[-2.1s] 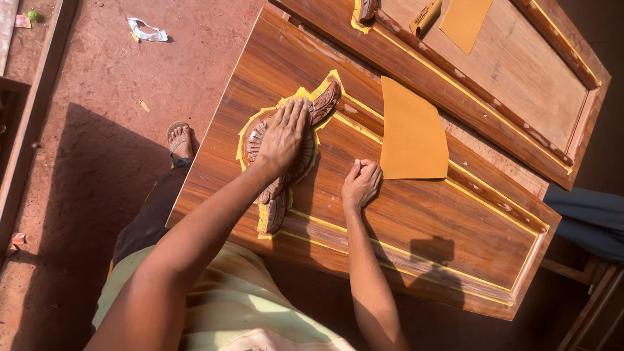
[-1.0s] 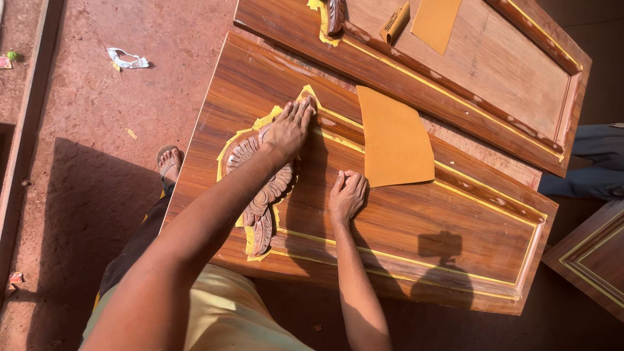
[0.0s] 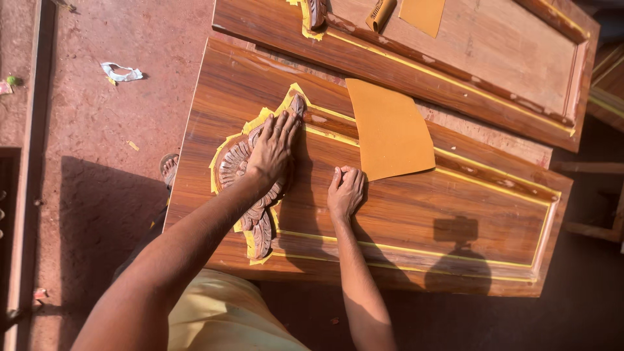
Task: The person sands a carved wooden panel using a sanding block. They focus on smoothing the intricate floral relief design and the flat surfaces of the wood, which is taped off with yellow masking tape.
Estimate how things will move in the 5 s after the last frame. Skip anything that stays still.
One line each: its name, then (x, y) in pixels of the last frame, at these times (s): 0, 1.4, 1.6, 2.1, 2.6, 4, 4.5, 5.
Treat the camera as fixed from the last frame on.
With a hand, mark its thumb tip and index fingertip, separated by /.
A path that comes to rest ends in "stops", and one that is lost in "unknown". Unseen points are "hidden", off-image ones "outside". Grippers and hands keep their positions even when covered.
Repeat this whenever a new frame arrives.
small folded sandpaper piece: hidden hidden hidden hidden (239, 185) (297, 126) (297, 129) (305, 128)
left hand: (291, 151)/(300, 114) (282, 137)/(302, 106) (279, 138)/(296, 105) (280, 131)/(301, 101) (223, 213)/(249, 172) (210, 176)/(200, 155) stops
right hand: (336, 167)/(342, 172) (342, 163)/(348, 169) (339, 165)/(346, 169) (339, 165)/(346, 171) (336, 165)/(343, 171) (297, 131)/(302, 127) (294, 129)/(299, 130) (297, 124)/(302, 128)

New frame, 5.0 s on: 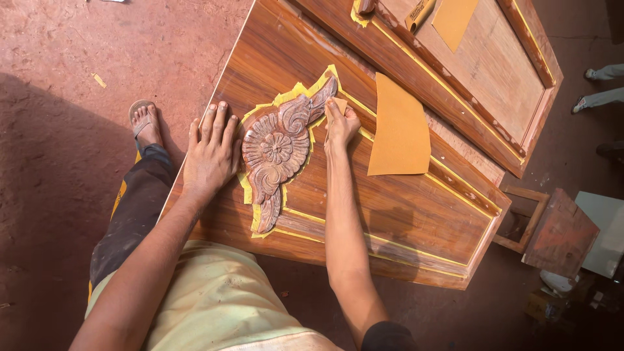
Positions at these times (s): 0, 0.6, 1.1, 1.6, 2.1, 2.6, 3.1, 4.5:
small folded sandpaper piece: (338, 104) (321, 100) (318, 100) (324, 112) (315, 110) (320, 98) (323, 104) (316, 116)
right hand: (331, 98)/(334, 103) (316, 92)/(327, 101) (320, 97)/(330, 99) (320, 108)/(320, 112) (312, 109)/(322, 118) (310, 100)/(313, 98) (314, 101)/(320, 99) (309, 119)/(311, 116)

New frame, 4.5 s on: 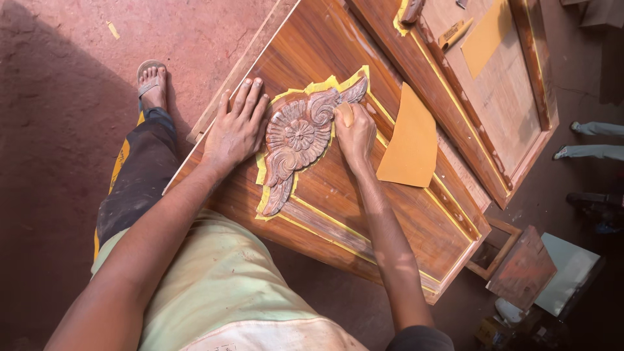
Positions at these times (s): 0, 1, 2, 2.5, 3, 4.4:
small folded sandpaper piece: (344, 113) (320, 116) (332, 127) (300, 125) (293, 124) (295, 142)
right hand: (337, 114)/(340, 112) (312, 111)/(317, 112) (327, 129)/(328, 127) (293, 143)/(296, 139) (292, 126)/(291, 126) (288, 129)/(285, 129)

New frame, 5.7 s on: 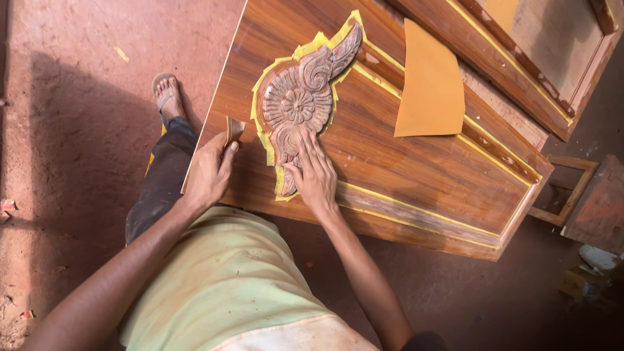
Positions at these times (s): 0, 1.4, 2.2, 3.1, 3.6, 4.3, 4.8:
small folded sandpaper piece: (234, 130) (283, 135) (274, 139) (278, 140) (263, 101) (278, 130) (292, 94)
left hand: (233, 145)/(236, 130) (287, 154)/(290, 134) (285, 158)/(290, 138) (284, 150)/(279, 132) (266, 120)/(268, 98) (273, 151)/(276, 119) (286, 110)/(289, 84)
right hand: (281, 161)/(295, 133) (323, 163)/(330, 164) (323, 166)/(327, 166) (320, 166)/(324, 165) (329, 168)/(333, 168) (331, 182)/(336, 182) (336, 185)/(339, 186)

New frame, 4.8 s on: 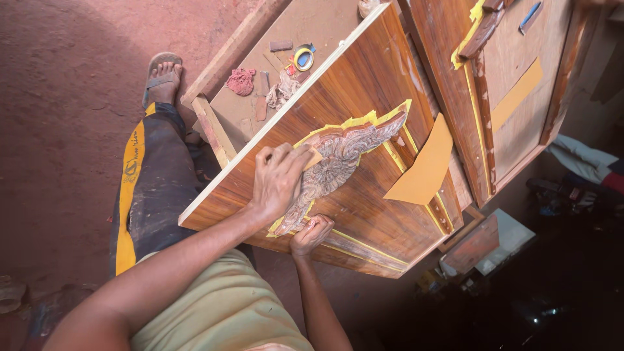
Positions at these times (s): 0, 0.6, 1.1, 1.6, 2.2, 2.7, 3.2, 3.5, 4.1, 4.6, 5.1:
small folded sandpaper piece: (311, 157) (309, 154) (323, 139) (337, 125) (353, 119) (398, 97) (417, 85) (397, 107) (172, 120) (254, 201) (271, 257)
large orange sandpaper sheet: (425, 167) (425, 167) (425, 167) (425, 167) (425, 167) (425, 167) (425, 167) (425, 167) (431, 153) (460, 298) (311, 260)
left hand: (299, 167)/(311, 148) (300, 168)/(313, 152) (330, 157)/(339, 145) (335, 134)/(346, 122) (344, 122)/(355, 114) (392, 108)/(394, 107) (400, 95)/(402, 91) (392, 105)/(392, 99) (195, 128)/(185, 125) (263, 200)/(258, 197) (282, 250)/(278, 247)
right hand: (312, 219)/(314, 218) (311, 219)/(313, 218) (312, 215)/(313, 217) (377, 158)/(372, 169) (379, 149)/(375, 161) (379, 150)/(374, 161) (380, 142)/(376, 154) (382, 141)/(379, 152) (400, 163)/(432, 168) (426, 316)/(430, 314) (301, 271)/(298, 270)

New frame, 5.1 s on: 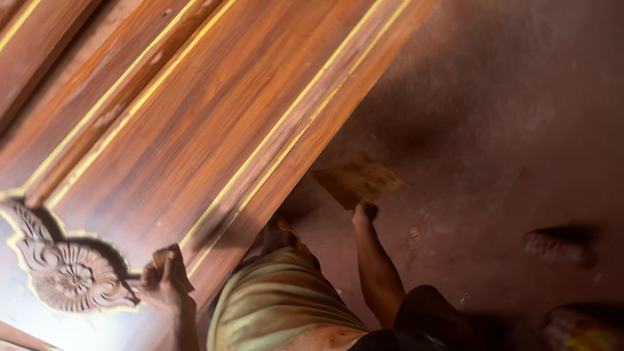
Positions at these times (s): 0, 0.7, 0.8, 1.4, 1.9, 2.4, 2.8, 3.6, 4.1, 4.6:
small folded sandpaper piece: (172, 267) (214, 227) (213, 233) (225, 219) (262, 112) (170, 48) (138, 64) (160, 49) (151, 49) (130, 58)
left hand: (170, 253)/(166, 256) (217, 227)/(219, 231) (217, 230)/(219, 240) (185, 240)/(196, 228) (98, 226)/(81, 227) (25, 186)/outside (36, 177)/(7, 199) (37, 181)/(1, 199) (29, 178)/outside (24, 178)/outside
right hand: (361, 198)/(359, 201) (344, 201)/(341, 199) (323, 203)/(321, 200) (226, 217)/(220, 197) (259, 114)/(260, 107) (172, 55)/(170, 33) (144, 67)/(148, 55) (164, 47)/(160, 46) (154, 53)/(151, 44) (147, 63)/(126, 55)

